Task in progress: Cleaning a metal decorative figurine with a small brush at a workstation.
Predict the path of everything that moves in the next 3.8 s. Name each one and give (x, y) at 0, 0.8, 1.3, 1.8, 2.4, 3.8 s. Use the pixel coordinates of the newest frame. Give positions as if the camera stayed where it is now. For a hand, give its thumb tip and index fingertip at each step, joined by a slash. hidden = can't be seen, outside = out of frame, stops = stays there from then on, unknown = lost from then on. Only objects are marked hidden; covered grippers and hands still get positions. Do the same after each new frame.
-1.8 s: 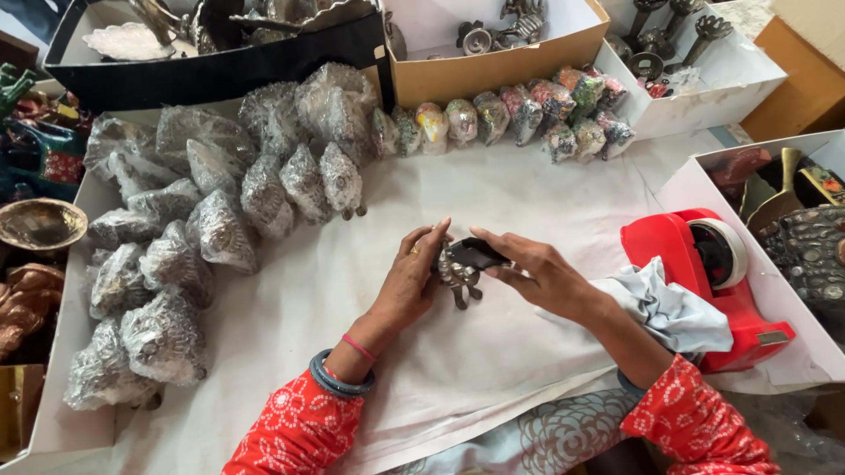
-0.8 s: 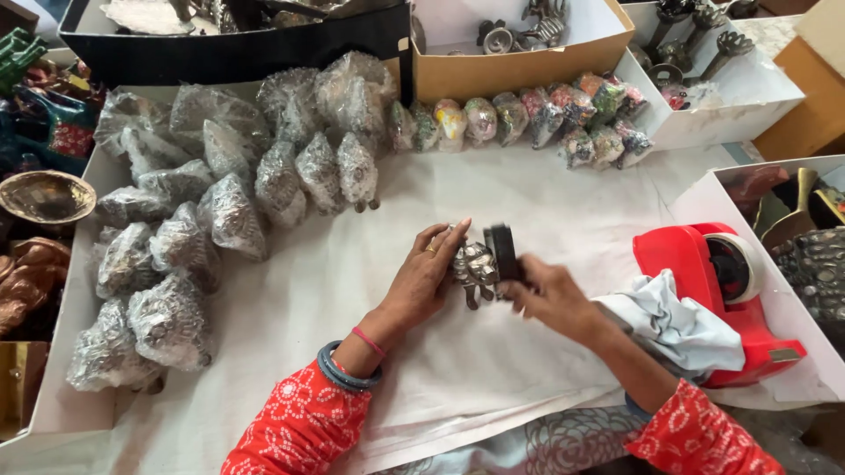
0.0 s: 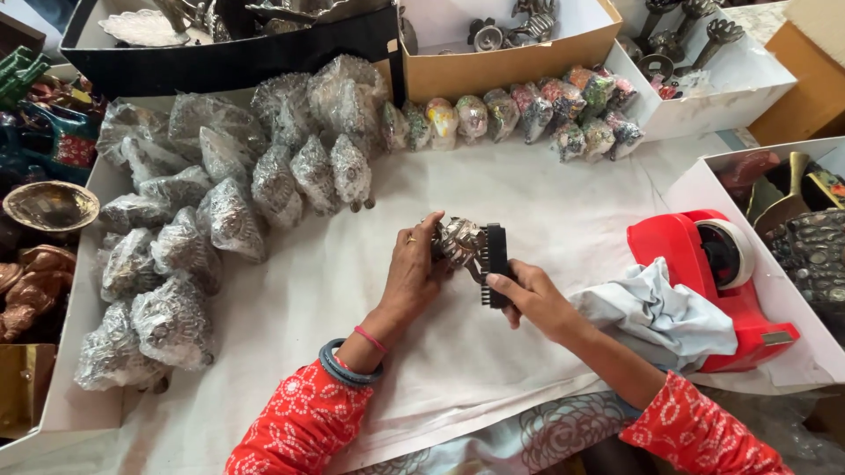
small black brush: (494, 265) (489, 287) (492, 275) (475, 261) (496, 264) (481, 264)
right hand: (494, 272)/(494, 284) (487, 293)/(490, 307) (490, 283)/(492, 296) (478, 284)/(487, 263) (522, 265)/(493, 247) (504, 262)/(489, 245)

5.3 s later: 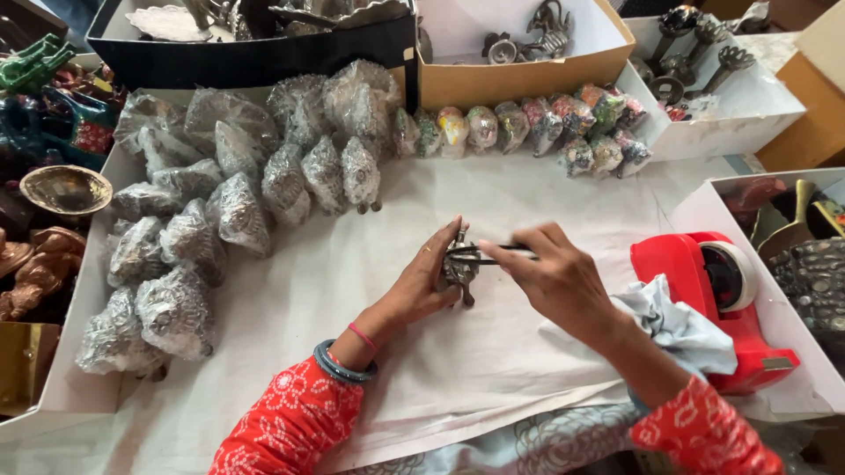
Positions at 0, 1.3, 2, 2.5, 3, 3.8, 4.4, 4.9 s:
small black brush: (488, 255) (509, 316) (489, 301) (527, 263) (514, 262) (479, 285) (520, 287) (452, 220)
left hand: (457, 289)/(456, 217) (466, 290)/(460, 215) (468, 296)/(461, 216) (466, 268)/(460, 213) (464, 264)/(461, 213) (462, 267)/(460, 215) (478, 286)/(455, 214) (474, 282)/(437, 225)
right hand: (504, 265)/(482, 239) (507, 340)/(515, 292) (490, 308)/(493, 280) (537, 281)/(544, 258) (542, 266)/(517, 255) (508, 288)/(481, 279) (535, 298)/(530, 272) (469, 237)/(467, 222)

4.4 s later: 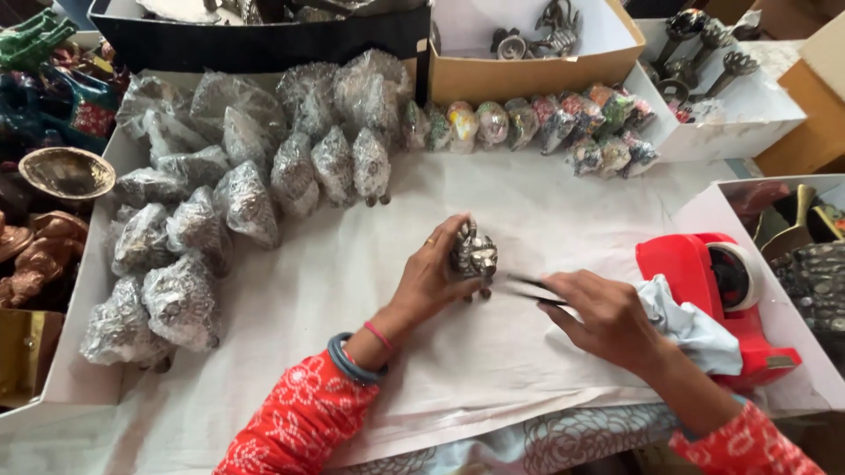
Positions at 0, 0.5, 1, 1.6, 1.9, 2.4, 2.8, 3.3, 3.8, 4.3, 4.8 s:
metal lion figurine: (474, 256) (469, 258) (467, 253) (462, 250) (443, 235) (449, 241) (446, 242) (436, 237) (441, 238) (464, 251) (464, 249)
small black brush: (533, 289) (466, 220) (500, 224) (497, 248) (505, 247) (486, 254) (481, 258) (480, 258) (474, 267) (494, 258) (522, 228)
left hand: (488, 287)/(468, 214) (481, 283)/(446, 224) (466, 281)/(462, 242) (469, 271)/(461, 240) (453, 256)/(449, 237) (462, 262)/(453, 241) (460, 264)/(452, 242) (444, 246)/(444, 233) (439, 240)/(445, 236) (468, 270)/(463, 240) (475, 272)/(455, 231)
right hand: (547, 301)/(545, 275) (482, 237)/(480, 222) (520, 241)/(504, 212) (500, 270)/(514, 242) (509, 268)/(519, 237) (488, 277)/(494, 240) (486, 284)/(489, 244) (485, 285)/(487, 236) (473, 296)/(485, 245) (494, 277)/(503, 234) (523, 254)/(529, 214)

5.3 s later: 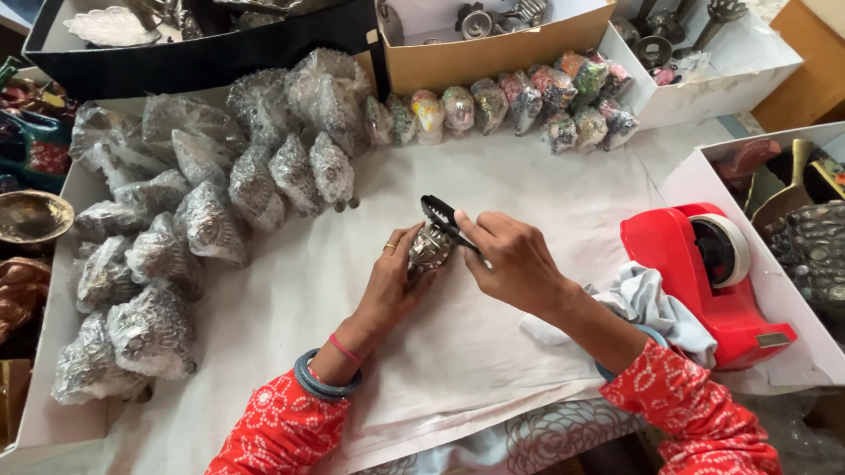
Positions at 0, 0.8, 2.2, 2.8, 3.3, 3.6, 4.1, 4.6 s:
metal lion figurine: (429, 248) (417, 225) (434, 257) stops
small black brush: (450, 223) (486, 214) (474, 244) (470, 259) (473, 240) (455, 242) (455, 245) (470, 260)
left hand: (439, 268)/(425, 220) (409, 239)/(396, 202) (447, 285)/(415, 199) stops
right hand: (470, 252)/(459, 213) (502, 237)/(504, 206) (479, 264)/(476, 218) (487, 274)/(460, 236) (498, 239)/(465, 235) (476, 251)/(444, 249) (481, 254)/(445, 248) (481, 281)/(473, 241)

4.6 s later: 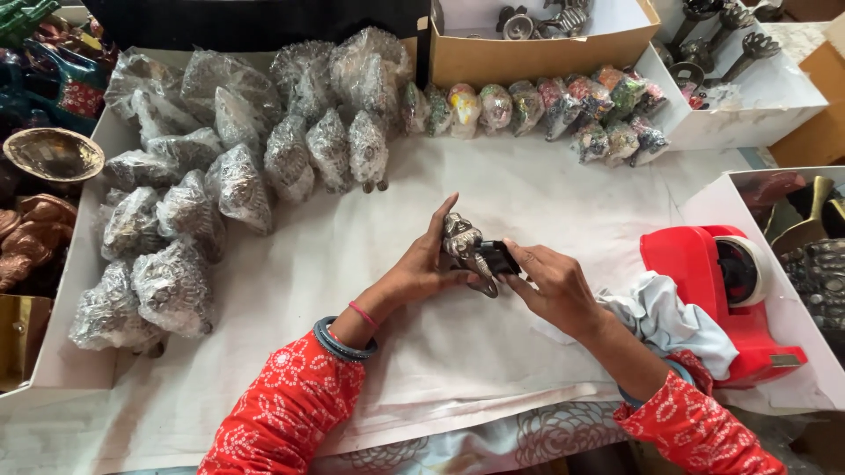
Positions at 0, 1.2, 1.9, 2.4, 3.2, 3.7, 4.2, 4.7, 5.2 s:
metal lion figurine: (465, 249) (461, 236) (462, 233) (465, 234) (455, 228) (452, 242) stops
small black brush: (499, 257) (501, 266) (512, 260) (494, 275) (527, 239) (495, 249) (475, 264) (477, 257) (514, 235)
left hand: (475, 282)/(455, 195) (470, 252)/(452, 220) (469, 248)/(448, 221) (469, 244)/(456, 212) (434, 214)/(430, 191) (424, 209)/(438, 205) (419, 206)/(430, 208) stops
right hand: (506, 279)/(505, 239) (504, 282)/(500, 244) (510, 276)/(524, 233) (493, 290)/(509, 246) (533, 252)/(532, 226) (499, 264)/(498, 228) (493, 264)/(486, 257) (495, 257)/(490, 248) (507, 252)/(520, 231)

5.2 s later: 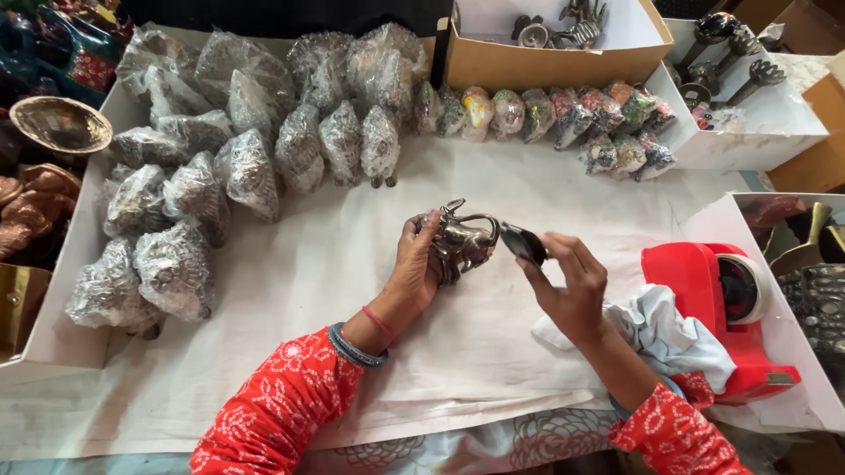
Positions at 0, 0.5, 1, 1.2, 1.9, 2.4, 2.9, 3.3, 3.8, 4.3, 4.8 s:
small black brush: (523, 244) (473, 289) (477, 286) (499, 274) (513, 257) (502, 254) (522, 250) (517, 259) (529, 257) (524, 254) (504, 271)
left hand: (432, 210)/(437, 214) (427, 211)/(433, 214) (430, 212)/(434, 216) (430, 213)/(435, 217) (450, 228)/(449, 216) (452, 228)/(454, 213) (454, 230)/(456, 215) (453, 235)/(457, 217) (454, 235)/(461, 219) (453, 234)/(462, 220) (443, 224)/(456, 220)
right hand: (515, 260)/(530, 241) (493, 286)/(490, 277) (483, 293)/(483, 269) (496, 283)/(506, 260) (510, 267)/(516, 238) (502, 267)/(504, 229) (533, 271)/(515, 234) (523, 276)/(512, 237) (529, 272)/(524, 232) (526, 270)/(521, 232) (502, 284)/(502, 244)

